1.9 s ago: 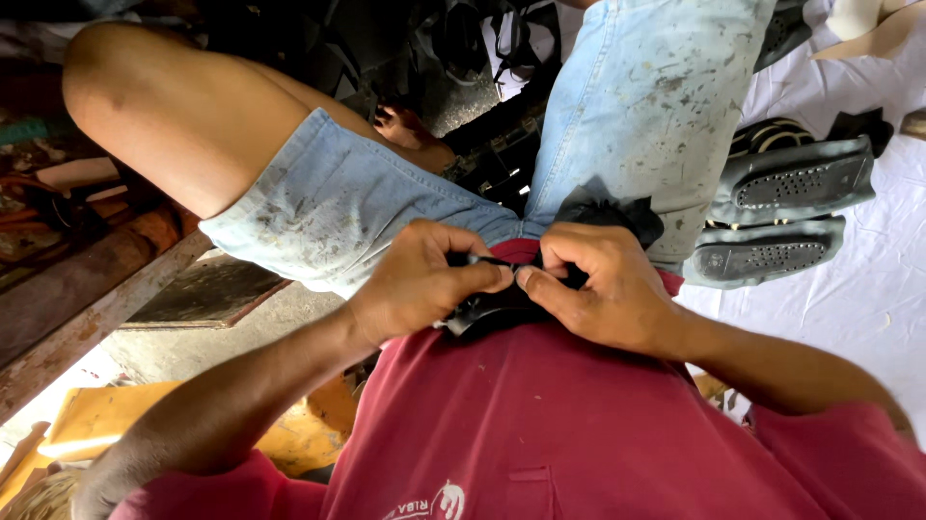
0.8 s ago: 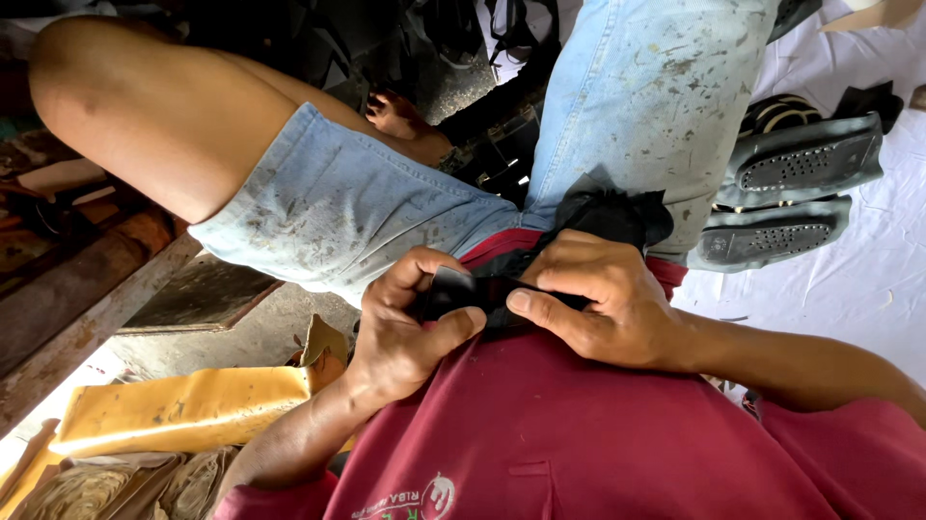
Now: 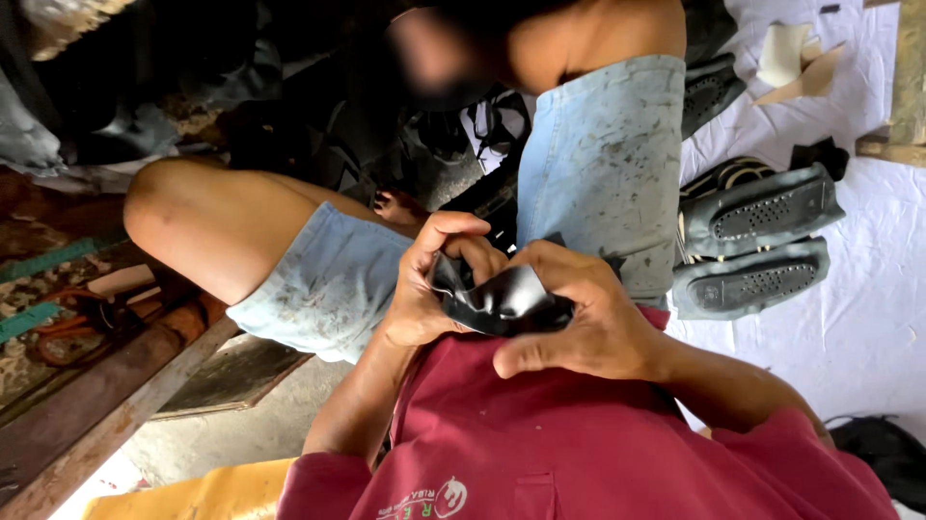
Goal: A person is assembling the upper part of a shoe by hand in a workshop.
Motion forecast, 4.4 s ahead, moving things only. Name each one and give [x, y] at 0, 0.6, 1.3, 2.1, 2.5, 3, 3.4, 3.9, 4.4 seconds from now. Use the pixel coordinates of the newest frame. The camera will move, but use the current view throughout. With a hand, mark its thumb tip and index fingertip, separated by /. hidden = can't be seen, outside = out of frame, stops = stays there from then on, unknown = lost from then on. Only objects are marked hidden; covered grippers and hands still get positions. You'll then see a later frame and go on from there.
black leather-covered shoe sole: [499, 296] [502, 280] [471, 203] [494, 194] [472, 202] [483, 190] [495, 170] [544, 225] [518, 175]
left hand: [485, 337]/[484, 230] [509, 329]/[492, 282] [474, 252]/[481, 169] [467, 184]/[471, 133] [476, 271]/[463, 186] [480, 202]/[467, 139] [464, 129]/[464, 103] [557, 201]/[550, 174] [532, 148]/[516, 124]
right hand: [497, 356]/[494, 299] [525, 276]/[527, 302] [504, 220]/[500, 222] [523, 206]/[518, 198] [499, 235]/[515, 228] [506, 201]/[506, 200] [556, 214]/[563, 213] [591, 200]/[569, 248] [595, 240]/[561, 240]

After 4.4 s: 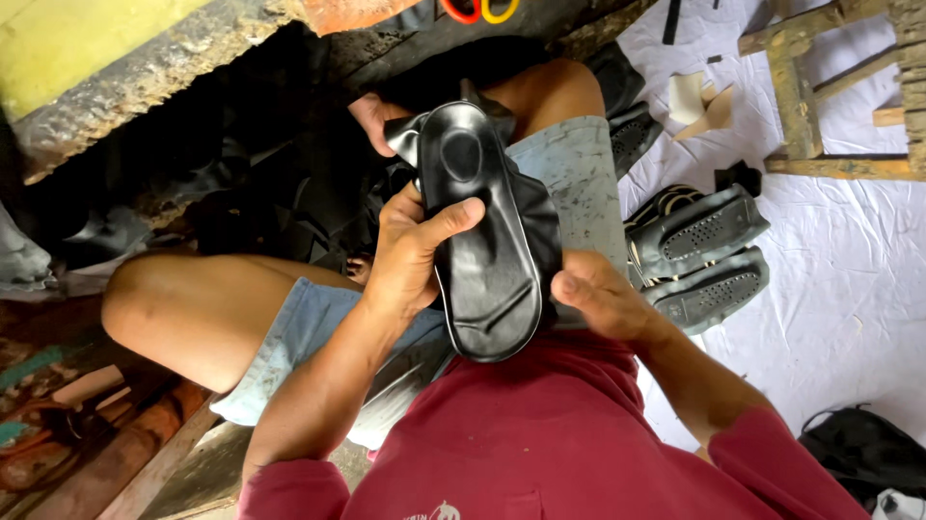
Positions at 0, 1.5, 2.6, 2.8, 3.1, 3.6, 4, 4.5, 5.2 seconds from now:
black leather-covered shoe sole: [480, 231] [504, 343] [523, 320] [526, 324] [533, 332] [529, 331] [524, 326] [512, 326] [512, 306]
left hand: [489, 207]/[472, 189] [496, 370]/[503, 328] [515, 350]/[507, 338] [519, 329]/[511, 335] [520, 329]/[516, 333] [517, 330]/[509, 325] [519, 328]/[512, 325] [494, 341]/[491, 311] [488, 296]/[478, 260]
right hand: [556, 278]/[527, 282] [524, 353]/[526, 322] [530, 339]/[559, 332] [537, 329]/[563, 333] [536, 323]/[560, 330] [509, 353]/[539, 346] [516, 331]/[550, 347] [524, 323]/[557, 344] [529, 307]/[553, 330]

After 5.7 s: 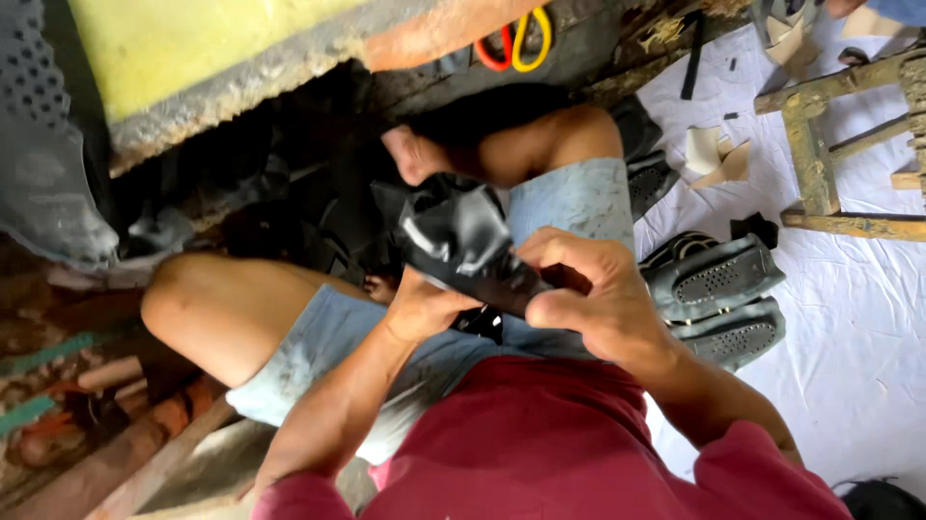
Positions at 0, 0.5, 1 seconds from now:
black leather-covered shoe sole: [466, 246] [454, 261] [433, 242]
left hand: [496, 290]/[484, 251] [458, 279]/[458, 235] [437, 234]/[428, 208]
right hand: [529, 290]/[533, 280] [502, 266]/[498, 281] [496, 262]/[491, 279]

